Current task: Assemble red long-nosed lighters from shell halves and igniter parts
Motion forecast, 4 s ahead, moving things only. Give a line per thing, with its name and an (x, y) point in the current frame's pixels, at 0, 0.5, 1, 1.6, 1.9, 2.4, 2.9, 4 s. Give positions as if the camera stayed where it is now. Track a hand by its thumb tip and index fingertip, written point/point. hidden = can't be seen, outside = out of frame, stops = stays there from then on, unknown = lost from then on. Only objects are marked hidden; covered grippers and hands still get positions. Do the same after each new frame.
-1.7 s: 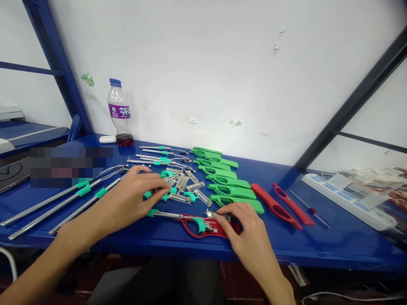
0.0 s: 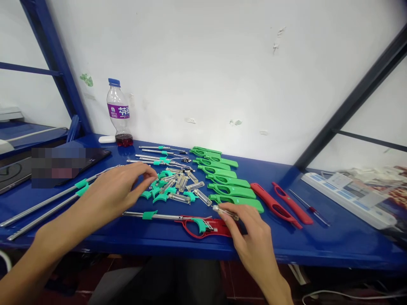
clear lighter gas tank: (226, 213) (219, 224) (220, 226) (219, 225) (219, 226) (220, 225) (219, 230) (225, 226)
left hand: (156, 180)/(154, 183) (194, 211)/(195, 219) (198, 214)/(201, 224) (206, 216)/(205, 228) (205, 215)/(204, 228) (206, 218)/(205, 232) (202, 224)/(209, 240) (200, 223)/(212, 228)
right hand: (224, 214)/(219, 210) (219, 225)/(216, 221) (220, 226)/(215, 225) (220, 226)/(216, 225) (221, 226)/(216, 225) (222, 225)/(216, 223) (222, 227)/(215, 227) (226, 223)/(222, 223)

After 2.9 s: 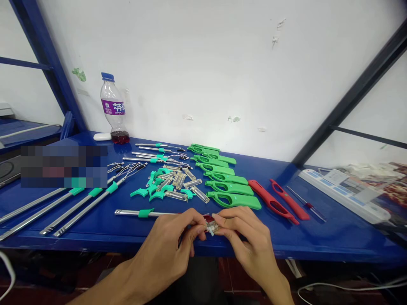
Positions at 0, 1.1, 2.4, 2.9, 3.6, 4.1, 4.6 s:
clear lighter gas tank: (216, 227) (221, 223) (223, 210) (221, 216) (221, 219) (222, 222) (222, 224)
left hand: (199, 222)/(205, 237) (197, 221)/(209, 226) (197, 216)/(210, 218) (198, 214)/(208, 212) (199, 215)/(209, 214) (199, 215)/(207, 218) (199, 215)/(207, 219)
right hand: (219, 224)/(212, 224) (223, 220)/(219, 220) (225, 210)/(218, 210) (222, 215)/(215, 216) (221, 217)/(214, 217) (218, 221)/(213, 220) (216, 223)/(212, 220)

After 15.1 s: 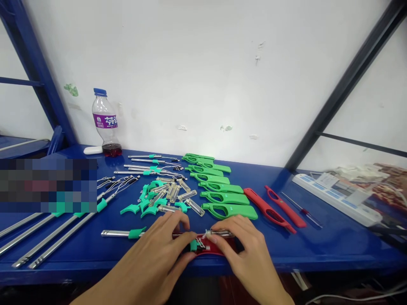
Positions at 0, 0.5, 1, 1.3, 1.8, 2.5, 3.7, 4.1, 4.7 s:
red lighter shell cover half: (286, 207) (286, 207) (286, 207) (286, 207) (286, 207) (286, 207) (287, 208) (284, 206) (257, 217)
left hand: (186, 246)/(197, 244) (187, 247)/(198, 247) (188, 245)/(206, 246) (189, 246)/(208, 245) (188, 246)/(209, 245) (189, 247)/(209, 246) (191, 238)/(210, 236) (194, 240)/(209, 219) (184, 226)/(201, 210)
right hand: (212, 233)/(212, 235) (212, 238)/(211, 241) (214, 238)/(210, 246) (214, 237)/(212, 247) (214, 236)/(214, 249) (219, 232)/(209, 223) (287, 211)/(287, 208) (288, 212)/(286, 208) unknown

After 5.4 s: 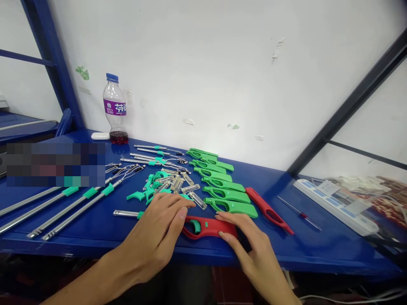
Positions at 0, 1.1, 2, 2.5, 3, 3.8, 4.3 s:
left hand: (182, 208)/(197, 209) (188, 210)/(198, 209) (185, 211)/(198, 208) (185, 213)/(194, 221) (186, 221)/(199, 222) (158, 209)/(157, 204) unknown
right hand: (225, 231)/(217, 216) (224, 232)/(215, 225) (223, 232)/(215, 234) (221, 233)/(215, 236) stops

